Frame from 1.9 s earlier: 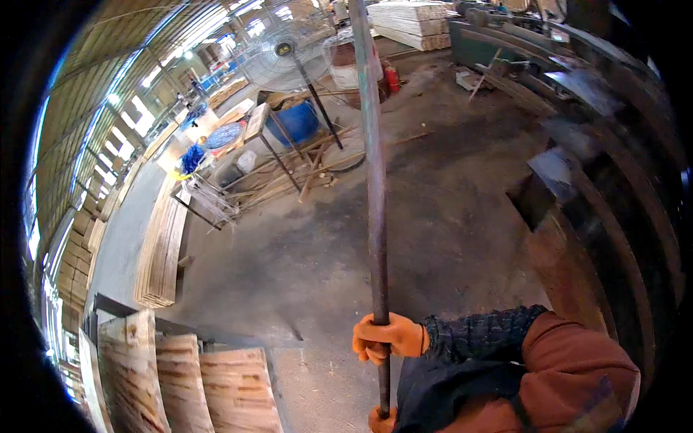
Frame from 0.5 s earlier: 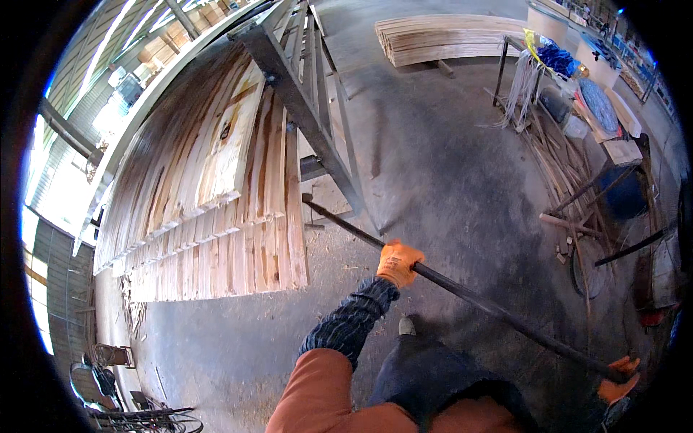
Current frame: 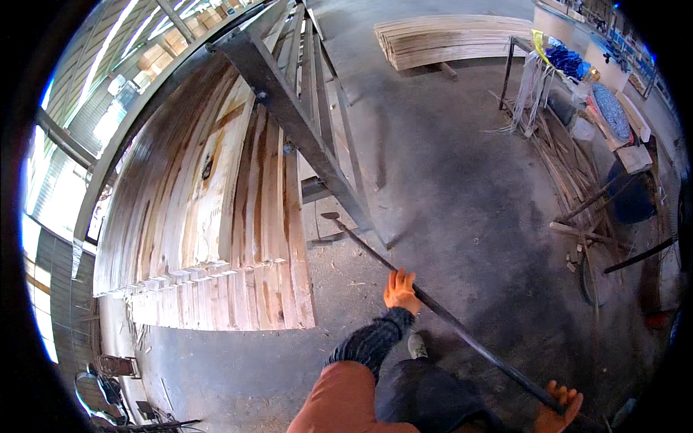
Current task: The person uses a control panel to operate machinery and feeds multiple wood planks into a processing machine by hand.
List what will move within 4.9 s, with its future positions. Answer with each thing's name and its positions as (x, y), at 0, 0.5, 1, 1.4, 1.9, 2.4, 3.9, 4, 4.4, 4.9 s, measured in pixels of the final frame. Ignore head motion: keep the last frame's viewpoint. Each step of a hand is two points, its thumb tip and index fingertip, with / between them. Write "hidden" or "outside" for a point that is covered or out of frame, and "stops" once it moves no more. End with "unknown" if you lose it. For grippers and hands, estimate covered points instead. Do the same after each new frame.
long metal pry bar: (442, 312) (394, 278) (374, 280) hidden hidden hidden hidden hidden hidden hidden
left hand: (409, 293)/(408, 277) (421, 298)/(422, 306) (394, 316)/(391, 326) (478, 324)/(475, 332) (580, 378)/(572, 381) (601, 352)/(596, 353) unknown
right hand: (570, 395)/(569, 398) (444, 339)/(445, 321) (498, 367)/(500, 359) (521, 421)/(520, 417) outside (564, 431)/outside (570, 418)/(562, 424) (567, 430)/outside outside unknown

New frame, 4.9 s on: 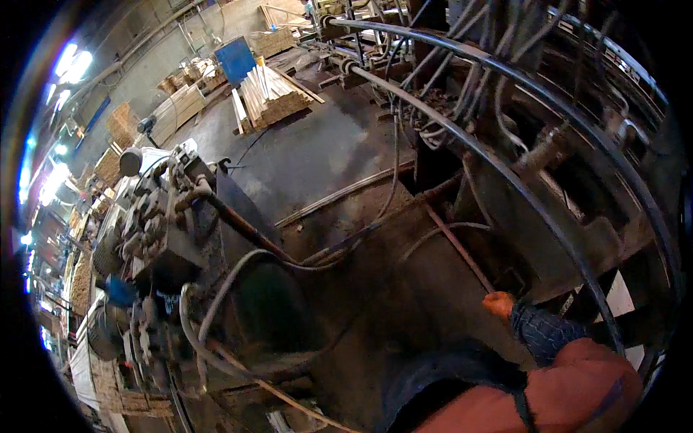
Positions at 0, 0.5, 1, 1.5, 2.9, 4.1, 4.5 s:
left hand: (370, 407)/(373, 406) (309, 245)/(310, 246) (293, 234)/(298, 237) (262, 189)/(266, 190) (245, 131)/(249, 135) (267, 127)/(269, 128) (245, 154)/(244, 154)
right hand: (486, 299)/(486, 301) (456, 247)/(459, 247) (372, 158)/(376, 163) (346, 150)/(347, 152) (291, 106)/(297, 111) (321, 113)/(325, 118) (308, 101)/(307, 99)

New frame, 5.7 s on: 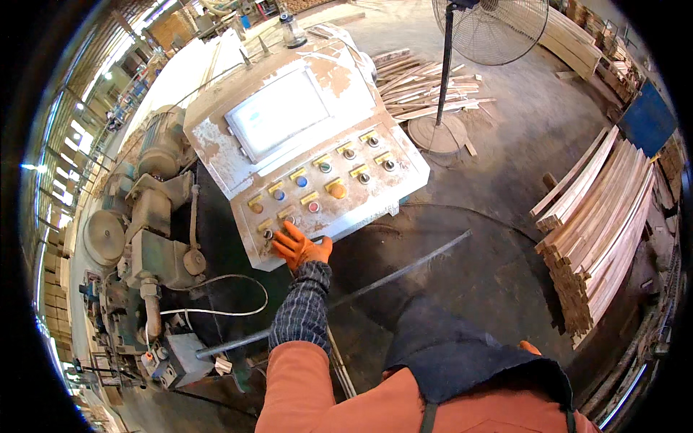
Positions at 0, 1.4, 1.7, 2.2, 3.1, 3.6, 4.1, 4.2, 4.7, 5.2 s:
left hand: (325, 239)/(285, 222) (306, 239)/(282, 219) (369, 255)/(354, 232) (471, 223)/(462, 210) (533, 150)/(530, 147) (537, 163)/(532, 162) (523, 131)/(519, 128) (519, 118)/(513, 113) (510, 101)/(511, 102) (544, 69)/(546, 74)
right hand: (516, 352)/(522, 353) (499, 346)/(495, 344) (499, 355)/(496, 354) (527, 337)/(520, 339) (560, 232)/(556, 234) (571, 231)/(564, 237) (581, 234)/(576, 233) (586, 213)/(582, 213) (588, 152)/(586, 159) (595, 164)/(593, 166)

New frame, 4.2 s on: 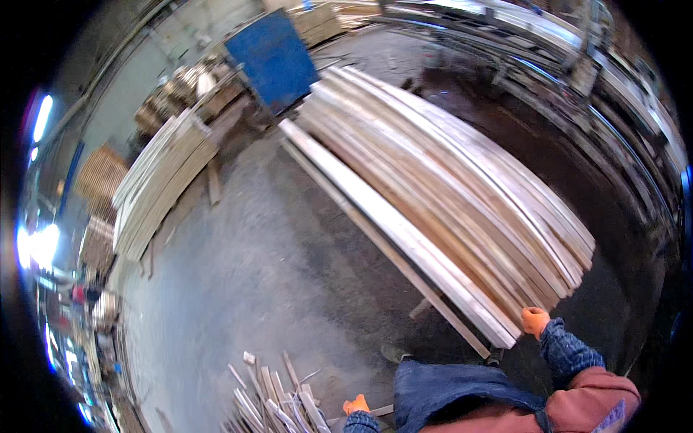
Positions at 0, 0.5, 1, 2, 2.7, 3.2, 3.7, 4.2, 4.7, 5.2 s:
bundle of wood strips: hidden (169, 142) (169, 142) (169, 142) (169, 142) (169, 142) (165, 149) (174, 142) (176, 120) (175, 119)
left hand: (362, 403)/(352, 406) (324, 402)/(320, 394) (226, 301)/(233, 300) (181, 222)/(182, 225) (175, 211)/(175, 213) (169, 164)/(167, 169) (155, 168)/(153, 163) (154, 179)/(154, 174) (160, 151)/(161, 149) (173, 138)/(172, 135)
right hand: (517, 313)/(512, 314) (430, 312)/(435, 309) (395, 248)/(398, 252) (243, 174)/(243, 176) (202, 138)/(204, 140) (187, 129)/(190, 128) (178, 141)/(178, 138) (177, 142)/(175, 139) (192, 118)/(189, 113) (189, 126)/(182, 125)

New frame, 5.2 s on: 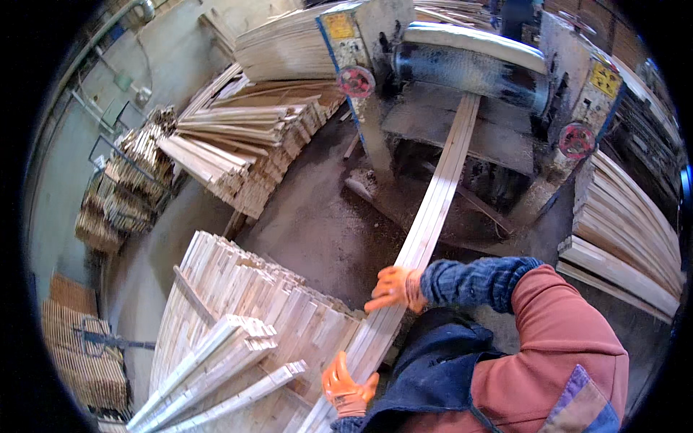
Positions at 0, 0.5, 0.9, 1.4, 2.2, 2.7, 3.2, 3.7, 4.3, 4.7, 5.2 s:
bundle of wood strips: (384, 319) (345, 353) (343, 371) (334, 381) (244, 374) (244, 374) (244, 374) (244, 374) (244, 374) (244, 374) hidden
bundle of wood strips: (222, 410) (222, 410) (222, 410) (222, 410) (222, 430) outside (233, 423) (349, 344) (387, 286) (365, 294) (314, 366)
left hand: (372, 377)/(341, 360) (336, 413)/(307, 396) (355, 403)/(317, 385) (358, 409)/(330, 391) (264, 397)/(256, 396) (331, 395)/(336, 386) (256, 430)/(235, 416) (276, 424)/(260, 412) (374, 353)/(344, 332) (329, 403)/(303, 386) (363, 374)/(326, 351)
right hand: (413, 301)/(368, 307) (430, 255)/(387, 248) (410, 312)/(363, 314) (370, 312)/(347, 302) (303, 387)/(292, 370) (259, 432)/(250, 414) (380, 363)/(346, 348) (443, 267)/(398, 265) (407, 299)/(359, 300) (431, 246)/(391, 241) (406, 306)/(363, 309)

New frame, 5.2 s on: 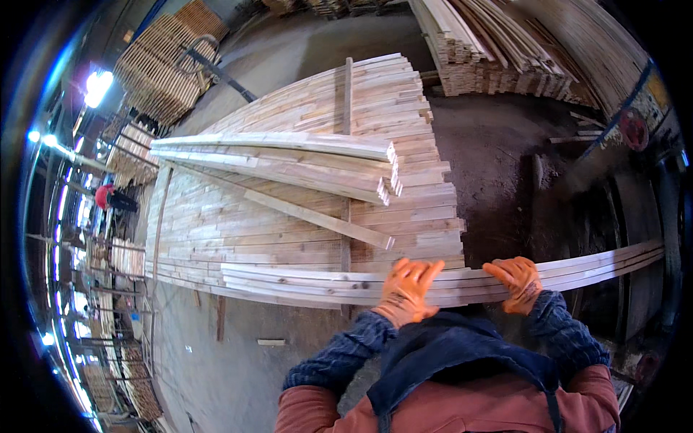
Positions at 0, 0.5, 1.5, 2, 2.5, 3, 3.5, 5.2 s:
bundle of wood strips: (455, 286) (420, 271) (489, 239) (489, 239) (489, 239) (489, 239) (489, 239) hidden
bundle of wood strips: (276, 175) (276, 175) (246, 200) (248, 232) (374, 253) (521, 278) (531, 289) (501, 276)
left hand: (431, 310)/(434, 264) (348, 295)/(352, 262) (281, 204)/(293, 200) (361, 293)/(372, 287) (289, 244)/(289, 215) (400, 283)/(405, 255) (416, 302)/(425, 263) (316, 161)/(315, 158)
right hand: (509, 302)/(490, 268) (459, 259)/(459, 236) (379, 210)/(388, 215) (328, 276)/(328, 237) (513, 312)/(502, 272) (551, 298)/(551, 256) (557, 297)/(550, 260) (404, 184)/(407, 183)

